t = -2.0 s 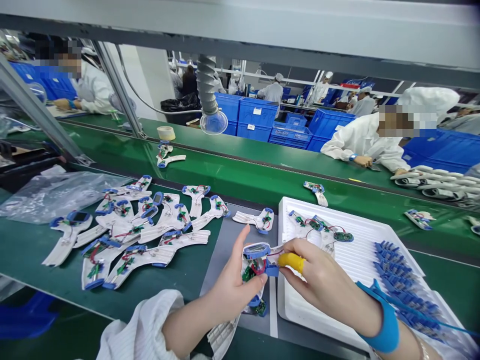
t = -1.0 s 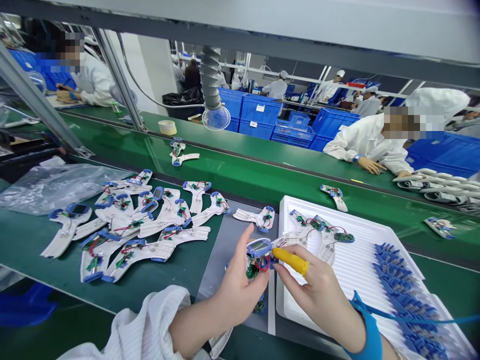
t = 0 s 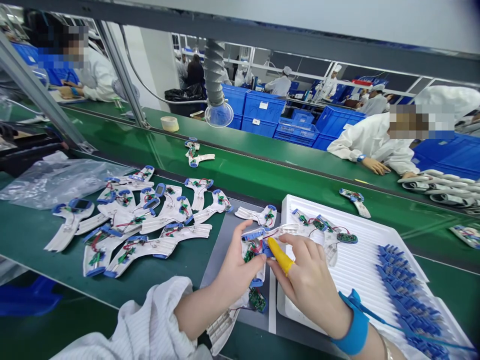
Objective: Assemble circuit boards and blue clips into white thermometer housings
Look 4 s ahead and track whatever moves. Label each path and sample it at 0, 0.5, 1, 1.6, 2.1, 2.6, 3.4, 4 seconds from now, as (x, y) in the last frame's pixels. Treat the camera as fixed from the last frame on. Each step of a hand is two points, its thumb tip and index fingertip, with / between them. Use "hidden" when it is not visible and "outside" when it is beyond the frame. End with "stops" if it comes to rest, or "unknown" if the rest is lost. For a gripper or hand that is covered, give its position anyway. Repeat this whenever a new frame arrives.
white thermometer housing with circuit board: (259, 247) (258, 248) (274, 176) (293, 182) (346, 200) stops
white thermometer housing with circuit board: (199, 159) (199, 159) (217, 158) (258, 161) (285, 302) (369, 359) (368, 348) (361, 333)
small blue clip: (269, 250) (270, 260) hidden hidden hidden hidden hidden hidden
left hand: (264, 256)/(252, 223) (270, 254)/(253, 219) (222, 162)/(219, 159) (248, 184)/(247, 176) (257, 299)/(260, 265) unknown
right hand: (276, 260)/(272, 249) (297, 238)/(289, 232) (285, 172)/(285, 175) (273, 165)/(271, 166) (272, 335)/(261, 287) outside/(308, 339) (352, 347)/(328, 346) (353, 349)/(336, 338)

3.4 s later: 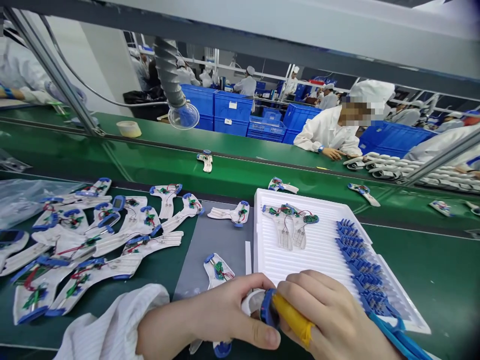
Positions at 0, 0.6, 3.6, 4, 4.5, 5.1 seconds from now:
white thermometer housing with circuit board: (259, 308) (251, 297) (221, 330) (248, 323) hidden hidden
left hand: (281, 346)/(282, 306) (274, 324)/(278, 290) (254, 347)/(275, 292) (268, 327)/(280, 292) (277, 348)/(283, 301) (276, 342)/(288, 307)
right hand: (290, 311)/(280, 316) (295, 313)/(283, 308) (271, 327)/(258, 297) (288, 339)/(271, 314) (290, 325)/(280, 316) (304, 354)/(299, 331)

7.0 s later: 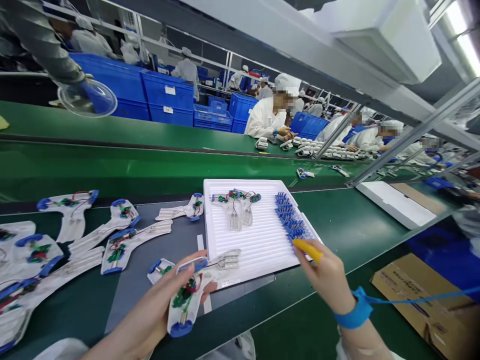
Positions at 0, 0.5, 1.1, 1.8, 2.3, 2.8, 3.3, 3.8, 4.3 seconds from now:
white thermometer housing with circuit board: (193, 285) (184, 281) (186, 301) (170, 283) (165, 281) (158, 275) (156, 276) (151, 279) (118, 275)
small blue clip: hidden (301, 248) (214, 299) (204, 277) (200, 274) (196, 268) (196, 266) (189, 264) (171, 271)
left hand: (201, 265)/(201, 257) (186, 258)/(190, 262) (210, 307)/(205, 254) (196, 277)/(189, 244) (195, 276)/(187, 246) (188, 270)/(181, 243) (188, 270)/(178, 245) (188, 272)/(176, 250) (162, 271)/(160, 241)
right hand: (293, 254)/(289, 249) (296, 245)/(294, 246) (219, 285)/(214, 285) (206, 280)/(205, 263) (200, 283)/(213, 278) (199, 274)/(203, 261) (200, 267)/(197, 259) (204, 269)/(199, 267) (181, 267)/(176, 254)

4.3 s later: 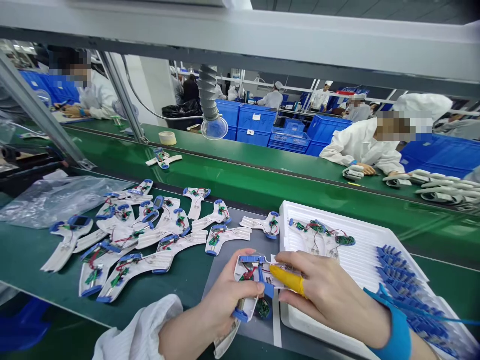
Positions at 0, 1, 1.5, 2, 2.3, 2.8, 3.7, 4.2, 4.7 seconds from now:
white thermometer housing with circuit board: (253, 275) (305, 185) stops
white thermometer housing with circuit board: (223, 236) (228, 238) (232, 239) (261, 272) (261, 285) (256, 278) (239, 194) (342, 210) (342, 210)
white thermometer housing with loose circuit board: (229, 335) (229, 335) (229, 335) (229, 335) (229, 335) (229, 335) (229, 335) (238, 305) (245, 281)
white thermometer housing with circuit board: (167, 161) (167, 161) (167, 161) (167, 161) (167, 161) (167, 161) (167, 161) (228, 169) (228, 234)
white thermometer housing with blue display: (157, 156) (157, 156) (157, 156) (157, 156) (157, 156) (157, 156) (157, 156) (218, 161) (230, 213)
small blue clip: hidden (391, 256) (392, 264) (301, 284) (279, 298) (273, 278) hidden hidden hidden
right hand: (281, 291)/(272, 274) (388, 262)/(392, 265) (386, 269)/(384, 269) (310, 270)/(305, 262) (280, 281)/(273, 274) (276, 284)/(275, 274) (263, 196)/(261, 202) (252, 180)/(253, 176) (255, 277)/(250, 256)

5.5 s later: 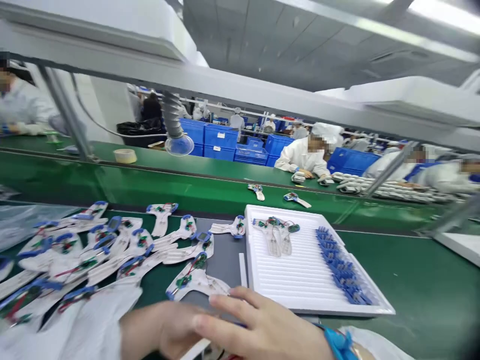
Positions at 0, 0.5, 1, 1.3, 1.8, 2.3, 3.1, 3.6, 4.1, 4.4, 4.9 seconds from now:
white thermometer housing with loose circuit board: (206, 347) (237, 301) (237, 325) (236, 319) (236, 316) (238, 320) (245, 314) (242, 308) (238, 271) (264, 280) (295, 296)
white ribbed foam tray: (306, 255) (306, 255) (306, 255) (306, 255) (306, 255) (306, 255) (306, 255) (306, 255) (306, 255) (314, 258) (337, 271)
right hand: outside/(197, 330) (241, 332)/(233, 290) (254, 330)/(243, 307) (265, 321)/(253, 298) (263, 295)/(254, 299) (265, 307)/(264, 303) (269, 320)/(253, 312) (269, 269)/(267, 265) (274, 247)/(277, 239) (283, 254)/(284, 245) (303, 261)/(303, 250)

